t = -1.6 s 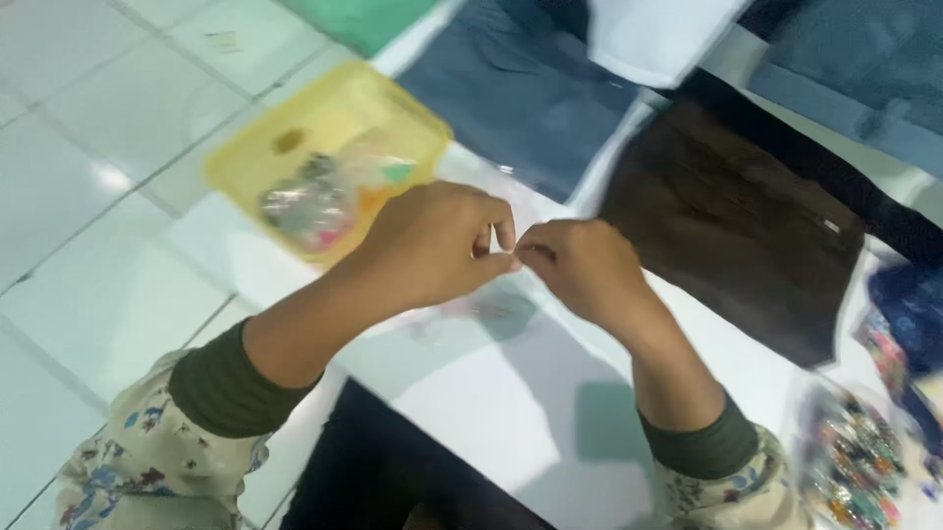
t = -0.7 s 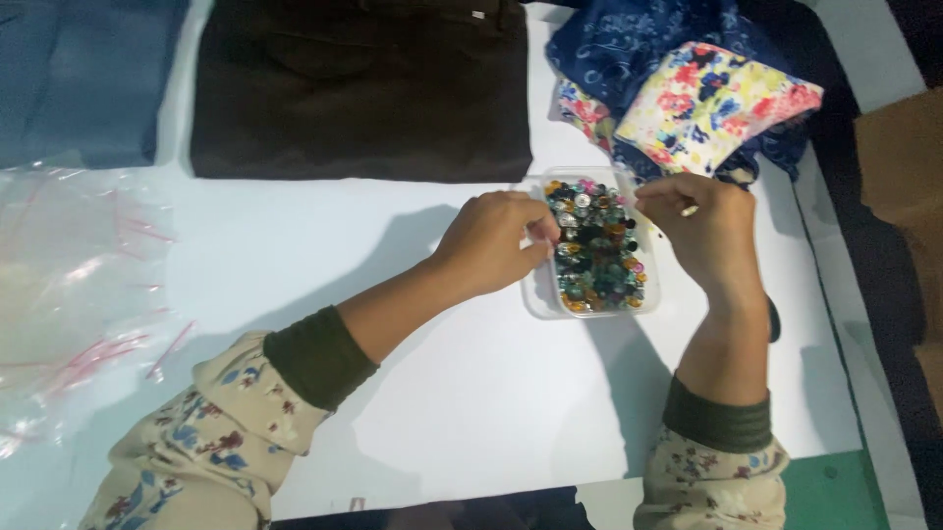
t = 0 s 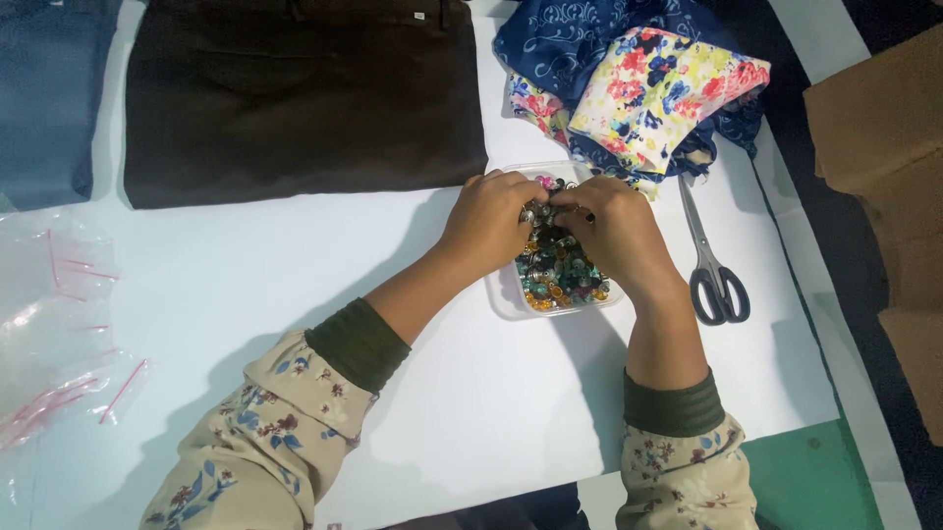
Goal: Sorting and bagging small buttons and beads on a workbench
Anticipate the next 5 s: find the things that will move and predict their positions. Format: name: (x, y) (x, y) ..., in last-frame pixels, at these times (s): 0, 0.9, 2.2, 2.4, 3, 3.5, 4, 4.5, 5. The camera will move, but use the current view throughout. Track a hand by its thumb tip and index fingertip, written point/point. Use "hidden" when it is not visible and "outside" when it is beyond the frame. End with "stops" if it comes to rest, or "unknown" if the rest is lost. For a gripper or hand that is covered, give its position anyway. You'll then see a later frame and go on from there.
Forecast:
dark silver button: hidden hidden hidden (372, 227) (346, 257) stops
dark silver button: hidden hidden hidden (393, 254) (357, 256) stops
left hand: (523, 224)/(541, 199) (525, 216)/(535, 222) (455, 219)/(449, 218) (367, 234)/(367, 229) (330, 256)/(337, 247) (425, 254)/(436, 244) (543, 207)/(549, 203) (545, 205)/(548, 205) (520, 237)/(525, 231)
right hand: (566, 213)/(551, 196) (577, 209)/(556, 209) (501, 199)/(505, 202) (400, 254)/(396, 254) (363, 252)/(362, 249) (552, 195)/(540, 177) (590, 209)/(586, 199) (572, 213)/(570, 205) (562, 247)/(559, 227)

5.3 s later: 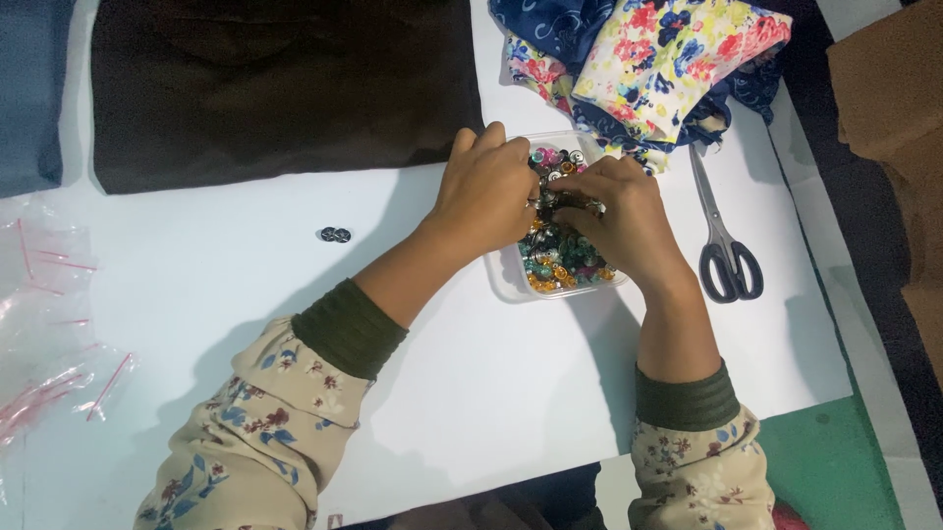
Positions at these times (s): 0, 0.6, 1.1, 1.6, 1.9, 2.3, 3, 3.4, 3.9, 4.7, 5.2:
shiny silver button: hidden hidden (506, 162) (292, 221) (321, 246) stops
shiny silver button: hidden hidden (546, 183) (355, 262) (339, 249) stops
left hand: (527, 206)/(528, 201) (534, 193)/(526, 202) (494, 177)/(487, 175) (281, 233)/(276, 236) (308, 253)/(301, 257) (314, 261)/(299, 264) (489, 229)/(495, 217) (528, 218)/(524, 210) (531, 217)/(534, 204) (526, 193)/(537, 183) (528, 188)/(540, 170)
right hand: (559, 212)/(551, 181) (563, 207)/(553, 195) (554, 187)/(554, 181) (367, 264)/(366, 262) (349, 251)/(351, 248) (349, 256)/(354, 254) (576, 205)/(559, 191) (567, 200)/(559, 179) (569, 224)/(556, 199) (564, 225)/(554, 211) (558, 231)/(555, 216)

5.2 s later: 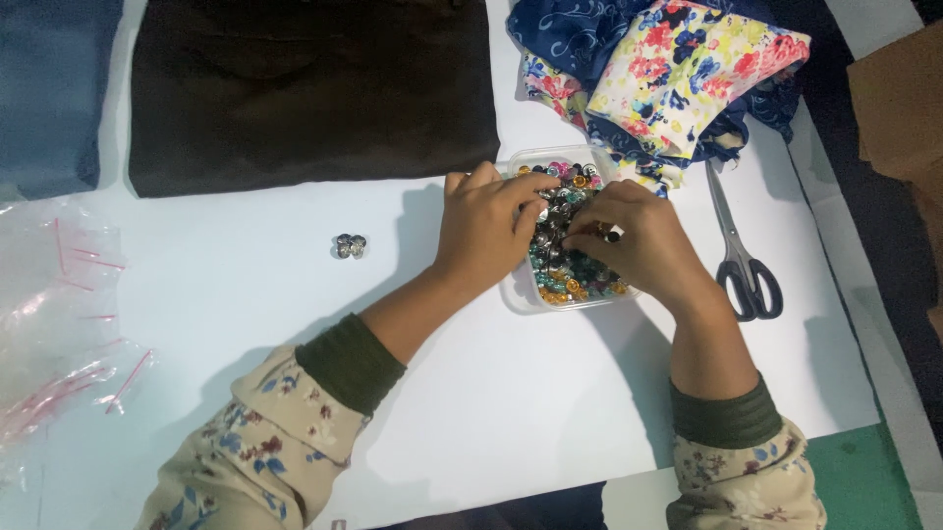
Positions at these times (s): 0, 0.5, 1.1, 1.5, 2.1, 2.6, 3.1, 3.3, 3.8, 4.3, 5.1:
shiny silver button: hidden (375, 251) (350, 261) (344, 260) (344, 260) (344, 260) (344, 260) (344, 260) (344, 260) (344, 260) hidden
shiny silver button: hidden (484, 238) (359, 261) (358, 262) (358, 262) (358, 262) (358, 262) (358, 262) (358, 262) (358, 262) hidden
left hand: (542, 200)/(554, 181) (367, 257)/(366, 241) (327, 261)/(321, 219) (307, 253)/(299, 220) (495, 239)/(504, 228) (552, 234)/(559, 221) (554, 221)/(564, 208) (564, 246)/(567, 245) (545, 259)/(560, 254) (549, 255)/(561, 242) (469, 256)/(469, 252)
right hand: (571, 242)/(569, 227) (478, 245)/(484, 235) (362, 262)/(366, 259) (370, 263)/(375, 261) (630, 183)/(636, 174) (581, 220)/(572, 202) (582, 218)/(583, 209) (587, 216)/(584, 208) (586, 215)/(585, 210) (584, 217)/(584, 211) (575, 212)/(576, 218)

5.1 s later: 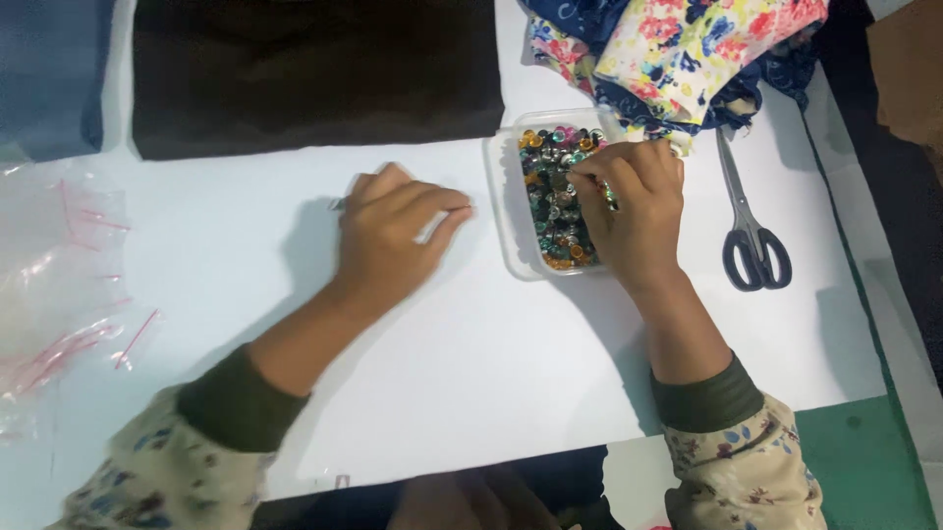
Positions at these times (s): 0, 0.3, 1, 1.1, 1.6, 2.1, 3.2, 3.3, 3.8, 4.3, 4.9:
shiny silver button: (473, 208) (331, 220) (341, 232) (337, 232) (338, 236) hidden hidden hidden hidden hidden hidden
shiny silver button: (569, 177) (433, 234) (354, 233) (352, 236) (352, 238) hidden hidden hidden hidden hidden hidden
left hand: (468, 210)/(467, 204) (323, 231)/(324, 221) (332, 243)/(336, 232) (329, 244)/(334, 225) (327, 242)/(330, 224) (337, 246)/(330, 209) (256, 221)/(228, 172) (205, 225)/(181, 187) (91, 395)/(59, 334) (50, 350)/outside outside
right hand: (576, 166)/(577, 171) (457, 232)/(443, 241) (353, 229)/(358, 226) (356, 231)/(359, 224) (359, 235)/(359, 225) (372, 220)/(364, 211) (352, 221)/(309, 205) (295, 258)/(248, 256) (121, 360)/(48, 321) (126, 333)/(109, 313) (28, 299)/outside

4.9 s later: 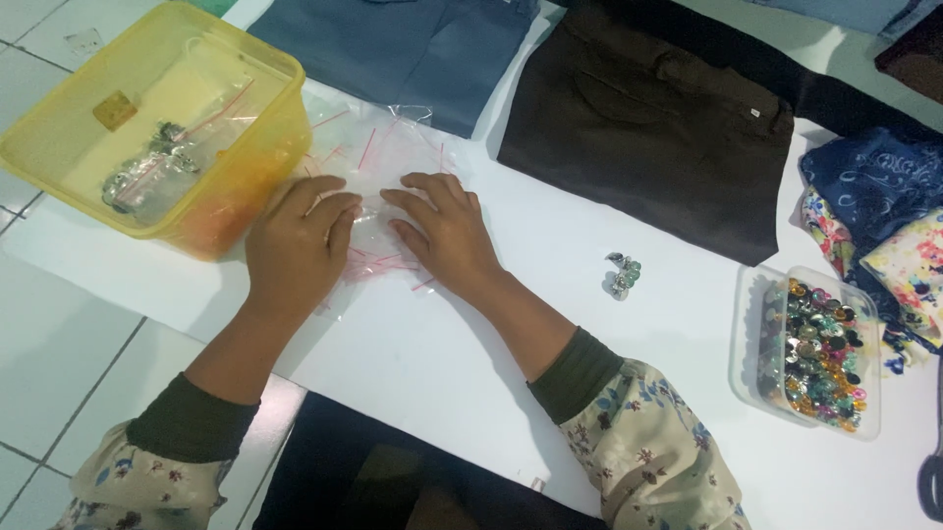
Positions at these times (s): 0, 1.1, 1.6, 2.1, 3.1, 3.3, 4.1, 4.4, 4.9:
small clear zip bag: (368, 211) (408, 178) (574, 226) (600, 252) (589, 239) (594, 244) (583, 258) (582, 263) (583, 266)
left hand: (354, 204)/(354, 200) (376, 160)/(382, 157) (559, 198)/(554, 220) (619, 247)/(616, 237) (578, 227)/(570, 242) (587, 237)/(573, 253) (589, 273)/(586, 260) (586, 287)/(629, 237) (595, 271)/(620, 243)
right hand: (398, 219)/(387, 196) (432, 216)/(444, 162) (585, 235)/(567, 223) (624, 248)/(642, 220) (618, 259)/(601, 251) (617, 260)/(606, 256) (591, 266)/(587, 256) (586, 270)/(590, 267) (603, 255)/(608, 255)

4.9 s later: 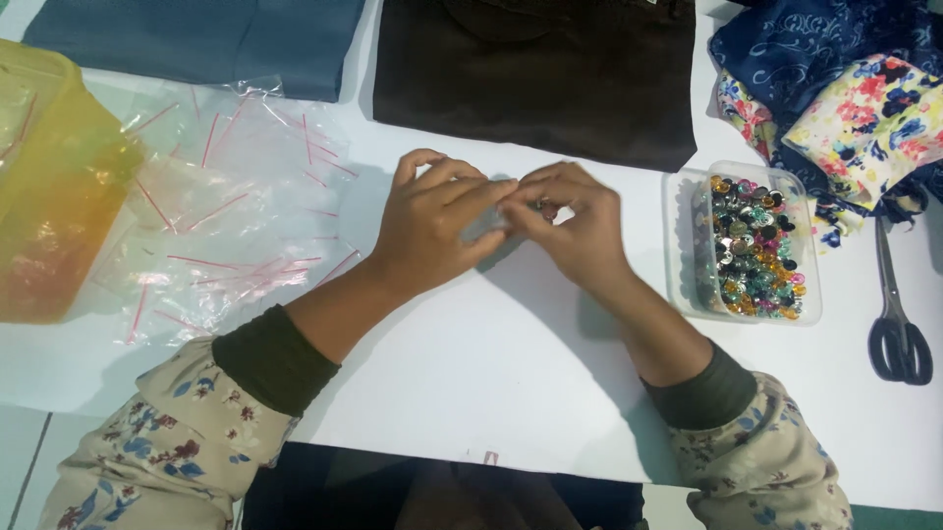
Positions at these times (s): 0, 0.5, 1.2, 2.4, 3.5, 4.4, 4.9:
right hand: (501, 203)/(506, 202) (553, 239)/(543, 225) (555, 232)/(552, 229) (552, 236)/(552, 226) (540, 235)/(532, 228) (530, 199)/(527, 182) (540, 228)/(537, 219)

